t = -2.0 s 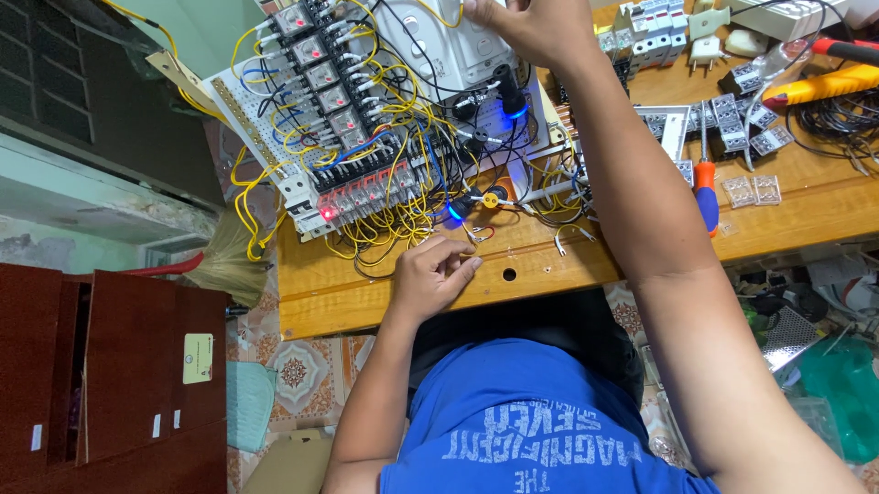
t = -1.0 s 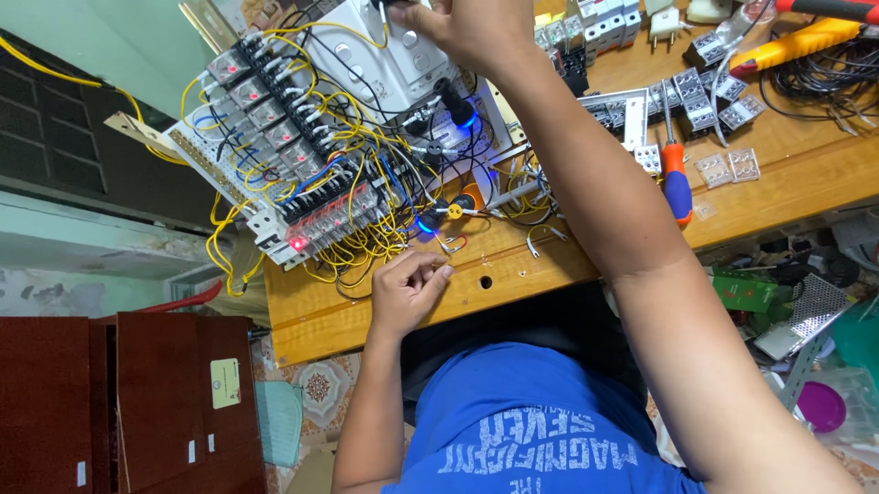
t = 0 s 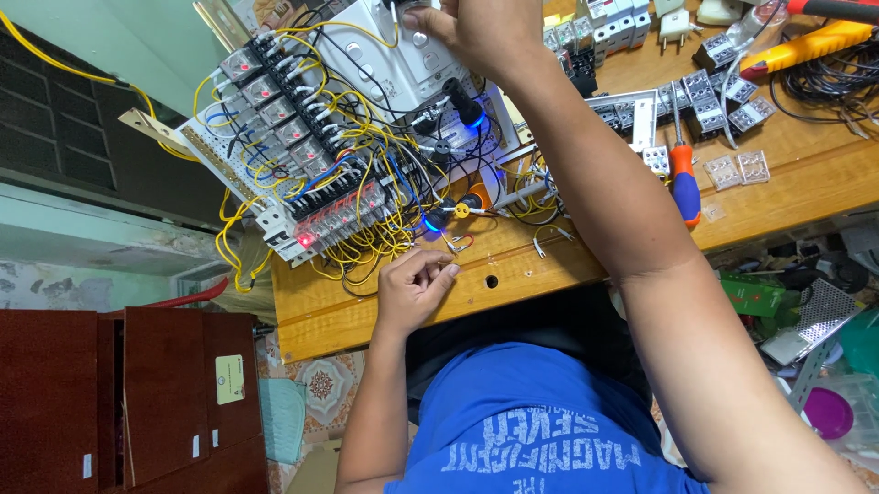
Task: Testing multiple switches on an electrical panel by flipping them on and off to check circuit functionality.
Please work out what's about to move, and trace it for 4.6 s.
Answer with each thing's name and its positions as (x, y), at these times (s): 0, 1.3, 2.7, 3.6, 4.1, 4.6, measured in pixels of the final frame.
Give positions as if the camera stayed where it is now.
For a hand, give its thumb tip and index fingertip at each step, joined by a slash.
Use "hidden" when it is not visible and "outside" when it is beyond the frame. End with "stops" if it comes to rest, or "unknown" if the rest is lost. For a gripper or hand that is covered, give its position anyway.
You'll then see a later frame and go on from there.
left hand: (455, 267)/(452, 263) (455, 268)/(451, 262) (428, 160)/(374, 90) (437, 169)/(377, 94) (435, 151)/(365, 77) (433, 148)/(368, 76)

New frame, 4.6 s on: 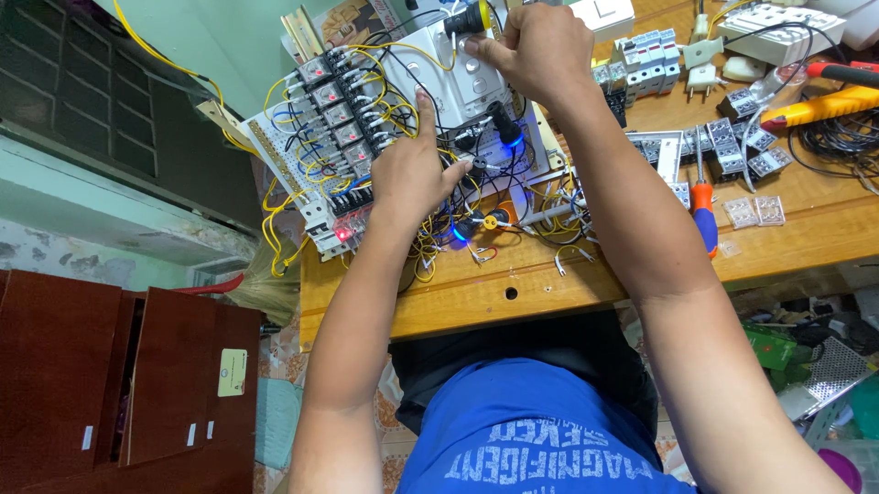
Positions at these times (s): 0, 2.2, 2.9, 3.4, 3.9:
left hand: (471, 160)/(422, 91) (509, 384)/(520, 344) (421, 291)/(453, 295) (421, 277)/(452, 287) (429, 268)/(447, 282)
right hand: (466, 42)/(511, 58) (477, 89)/(520, 86) (476, 85)/(516, 80) unknown

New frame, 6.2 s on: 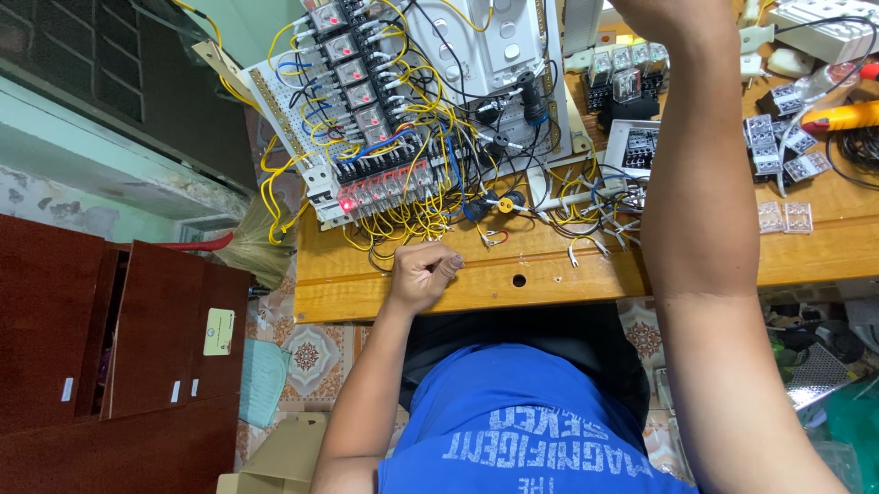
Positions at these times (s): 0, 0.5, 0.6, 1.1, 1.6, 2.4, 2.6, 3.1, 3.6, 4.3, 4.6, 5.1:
left hand: (465, 251)/(461, 270) (470, 251)/(464, 270) (470, 250)/(464, 269) (475, 257)/(470, 269) (482, 265)/(478, 270) (487, 266)/(479, 271) stops

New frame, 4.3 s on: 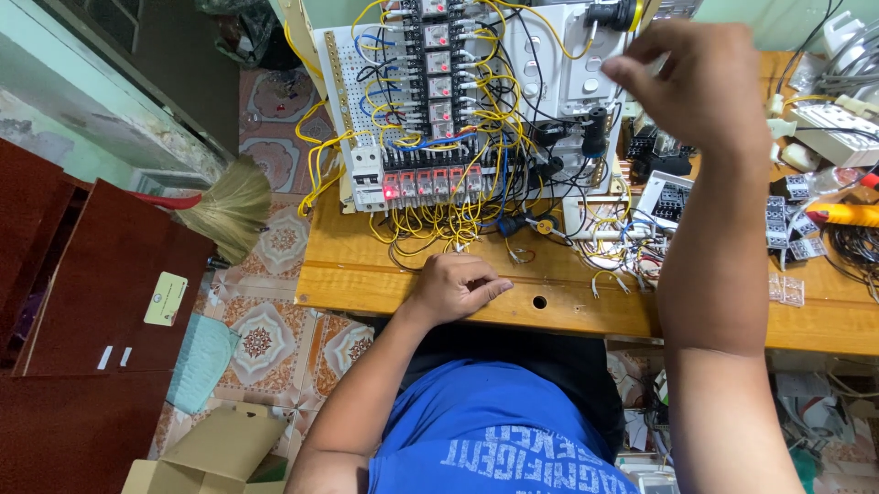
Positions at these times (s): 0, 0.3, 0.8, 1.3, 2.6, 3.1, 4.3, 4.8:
right hand: (604, 65)/(626, 67) (523, 126)/(520, 88) (504, 157)/(518, 79) (517, 158)/(520, 80) (648, 102)/(646, 60) (647, 105)/(643, 74) (583, 137)/(594, 68) (564, 132)/(591, 94)

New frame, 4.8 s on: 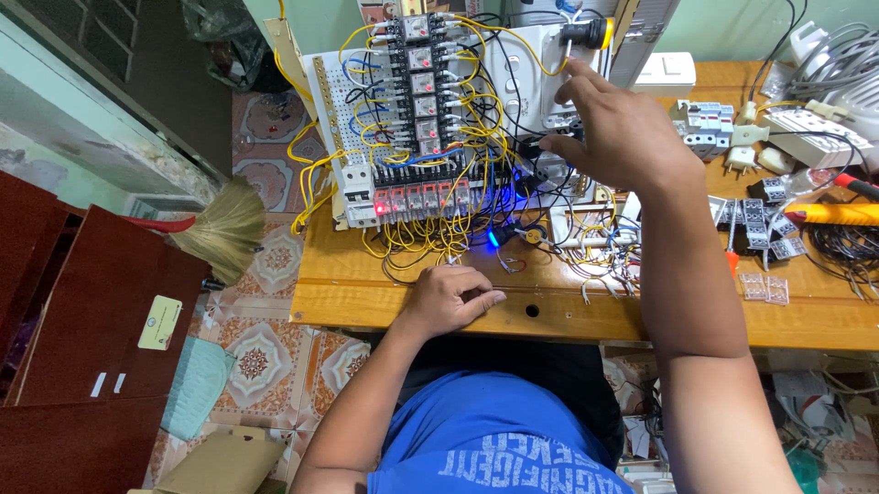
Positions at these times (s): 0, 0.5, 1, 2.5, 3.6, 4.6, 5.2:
right hand: (546, 145)/(569, 108) (539, 152)/(562, 82) (543, 154)/(562, 99) (537, 174)/(564, 150) (500, 182)/(512, 83) (587, 445)/(487, 368) (614, 485)/(524, 454)

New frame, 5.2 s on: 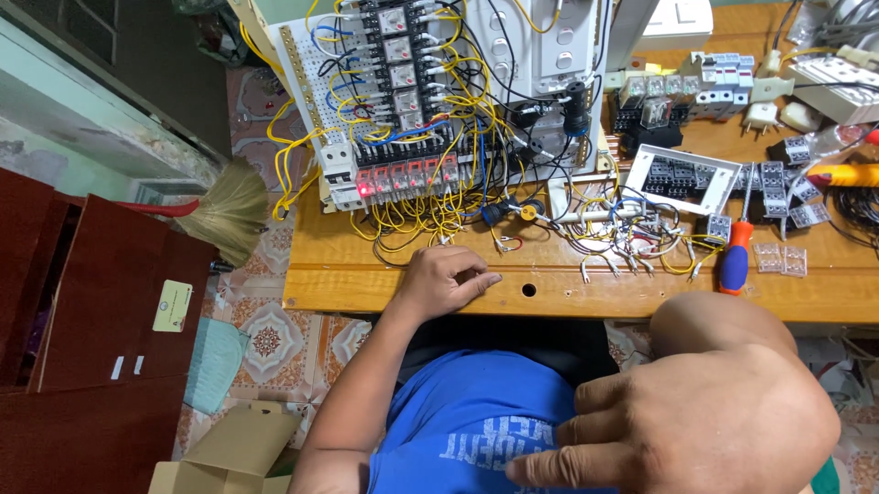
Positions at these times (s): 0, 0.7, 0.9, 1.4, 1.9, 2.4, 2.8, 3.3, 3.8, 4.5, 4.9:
right hand: (598, 493)/(506, 455) outside/(510, 455) outside/(516, 458) outside/(505, 464) outside/(497, 459) outside/(498, 458) (541, 267)/(511, 167) (539, 144)/(552, 67) (528, 155)/(545, 81) (524, 142)/(543, 39) (516, 136)/(544, 38)

